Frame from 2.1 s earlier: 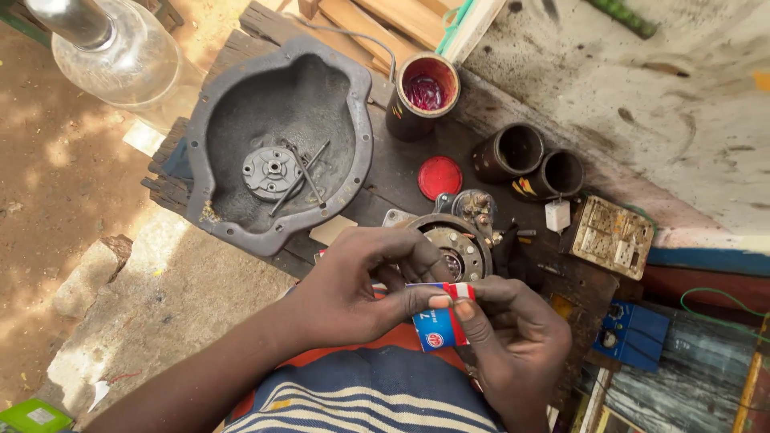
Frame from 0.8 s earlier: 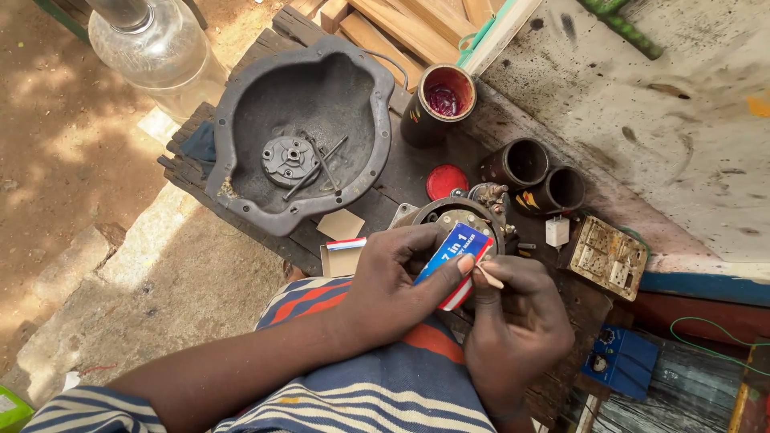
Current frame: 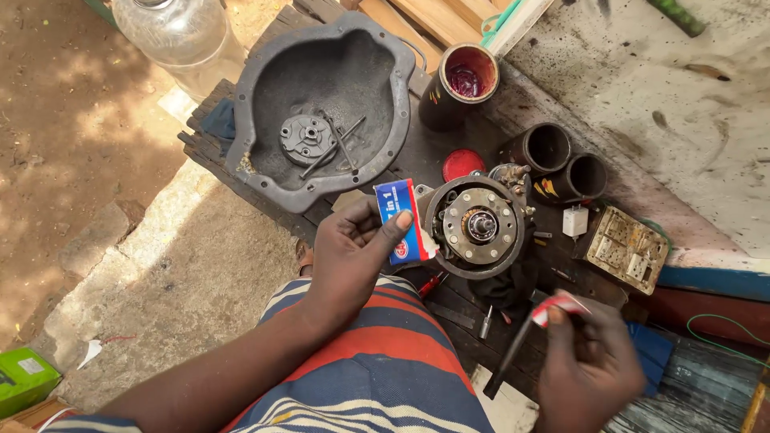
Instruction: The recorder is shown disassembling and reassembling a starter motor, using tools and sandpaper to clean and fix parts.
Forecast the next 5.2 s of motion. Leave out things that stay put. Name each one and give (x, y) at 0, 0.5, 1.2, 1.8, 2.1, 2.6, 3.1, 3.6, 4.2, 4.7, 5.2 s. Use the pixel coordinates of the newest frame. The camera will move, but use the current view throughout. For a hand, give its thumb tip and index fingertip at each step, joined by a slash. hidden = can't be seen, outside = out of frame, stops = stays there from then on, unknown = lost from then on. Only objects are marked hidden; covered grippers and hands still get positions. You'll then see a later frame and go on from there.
blue printed cardboard piece: (403, 221) (428, 281) (404, 275) (449, 286) (455, 283) (451, 281) (443, 266) (448, 276) stops
left hand: (404, 215)/(411, 208) (442, 306)/(442, 283) (404, 276)/(400, 247) (412, 272)/(428, 262) (419, 278)/(432, 269) (422, 263)/(436, 253) (415, 245)/(428, 239) (432, 258)/(441, 248) (428, 257)/(439, 248) (454, 255)/(446, 229) (450, 248)/(448, 221)
right hand: (550, 311)/(571, 301) (436, 313)/(440, 311) (453, 309)/(462, 293) (470, 308)/(476, 303) (477, 306)/(479, 296) (478, 299)/(480, 288) (458, 301)/(462, 284) (437, 304)/(457, 296) (435, 304)/(453, 294) (446, 301)/(466, 288) (454, 302)/(464, 286)

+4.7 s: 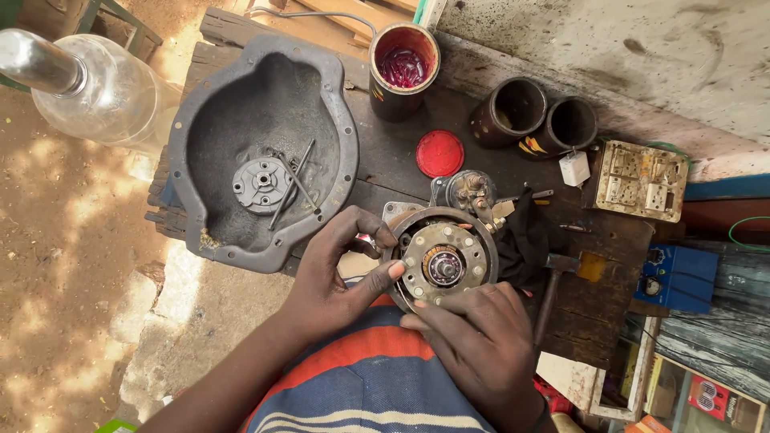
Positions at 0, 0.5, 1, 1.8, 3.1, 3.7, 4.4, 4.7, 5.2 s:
starter motor: (443, 259) (443, 259) (443, 259) (422, 238) (423, 213) stops
blue printed cardboard piece: (402, 293) (401, 295) (400, 289) (385, 278) hidden hidden (386, 175) stops
left hand: (403, 273)/(389, 245) (396, 267)/(387, 237) (380, 270)/(375, 205) (314, 209)/(380, 171) (325, 292)/(329, 284) (367, 280)/(361, 250) (326, 258)/(333, 226) (331, 287)/(326, 198) (321, 274)/(329, 223)
right hand: (406, 325)/(420, 309) (418, 320)/(420, 304) (545, 275)/(509, 227) (546, 243)/(483, 205) (429, 297)/(441, 264) (419, 270)/(487, 212) (418, 246)/(432, 178) (419, 244)/(434, 178) (484, 218)/(520, 152)

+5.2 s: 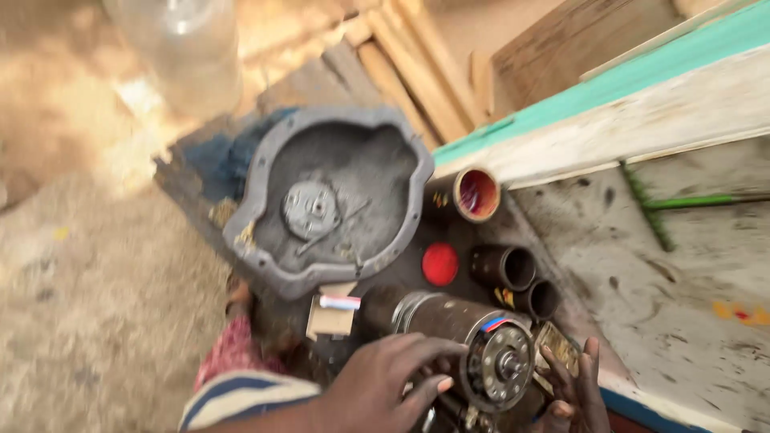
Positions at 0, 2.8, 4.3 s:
left hand: (449, 390)/(463, 345) (385, 377)/(395, 353) (339, 390)/(329, 348)
right hand: (558, 392)/(589, 352) (471, 368)/(487, 349) (414, 366)/(417, 357)

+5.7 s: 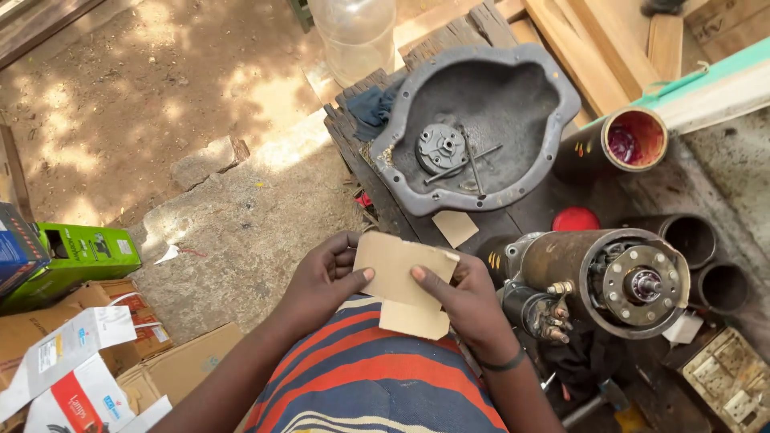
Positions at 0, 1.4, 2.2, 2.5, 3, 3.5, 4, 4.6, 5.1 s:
flattened small cardboard box: (405, 283) (544, 398) (583, 393) (575, 410) (547, 411) (502, 410) (488, 417) (504, 384) (520, 355)
left hand: (373, 267)/(376, 249) (571, 355)/(564, 354) (609, 344)/(584, 356) (586, 348)/(570, 367) (562, 372)/(540, 370) (510, 358)/(505, 366) (497, 357)/(473, 366) (489, 344)/(487, 345) (500, 320)/(487, 320)
right hand: (415, 270)/(405, 258) (573, 361)/(570, 356) (588, 367)/(589, 358) (584, 376)/(586, 367) (557, 383)/(554, 367) (514, 379)/(515, 365) (478, 386)/(486, 371) (489, 360)/(499, 343) (484, 347)/(501, 322)

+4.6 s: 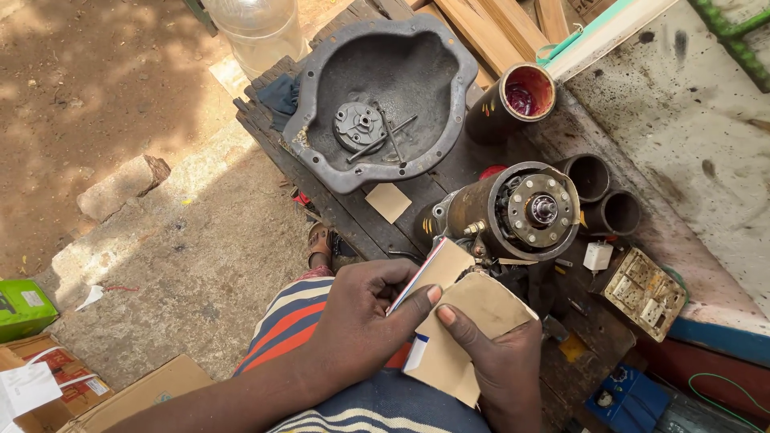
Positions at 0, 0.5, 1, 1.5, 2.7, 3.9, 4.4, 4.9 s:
flattened small cardboard box: (463, 331) (474, 300) (633, 336) hidden hidden hidden hidden hidden
blue printed cardboard piece: hidden (435, 259) (419, 217) (456, 303) (459, 297) (422, 227) (422, 220) (481, 283)
red, white and blue striped cardboard strip: hidden hidden hidden hidden hidden (440, 291) (648, 290) (538, 261)
left hand: (436, 293)/(437, 296) (441, 267)/(431, 272) (425, 229)/(428, 235) (446, 306)/(467, 287) (467, 238)/(467, 249) (440, 226)/(435, 244) (430, 229)/(439, 225) (473, 279)/(474, 263)
right hand: (445, 311)/(452, 294) (437, 300)/(449, 274) (584, 315)/(589, 307) (478, 308)/(498, 287) (502, 256)/(468, 260) (448, 260)/(452, 254) (650, 309)/(694, 312) (497, 297)/(501, 291)

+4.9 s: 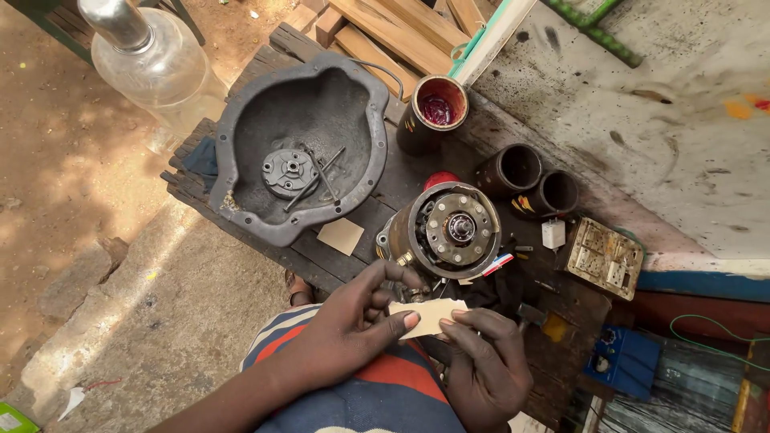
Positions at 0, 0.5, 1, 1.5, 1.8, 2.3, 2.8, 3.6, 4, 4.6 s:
starter motor: (445, 235) (445, 235) (445, 235) (445, 235) (451, 231) (457, 221) stops
blue printed cardboard piece: (427, 316) (443, 293) (448, 285) (387, 253) (405, 225) (430, 223) (415, 218) (454, 281) (460, 271) (463, 261)
left hand: (415, 317)/(418, 297) (414, 296)/(421, 279) (405, 275)/(423, 265) (365, 245)/(376, 238) (384, 223)/(385, 218) (407, 219)/(413, 207) (395, 218)/(401, 209) (409, 262)/(424, 258) (414, 263)/(426, 252) (429, 260)/(429, 242)
right hand: (447, 326)/(448, 320) (460, 309)/(469, 300) (467, 303)/(474, 293) (453, 294)/(463, 265) (443, 260)/(464, 217) (444, 245)/(459, 216) (463, 259)/(473, 223) (480, 295)/(487, 286) (493, 274)/(493, 266) (496, 261)/(496, 251)

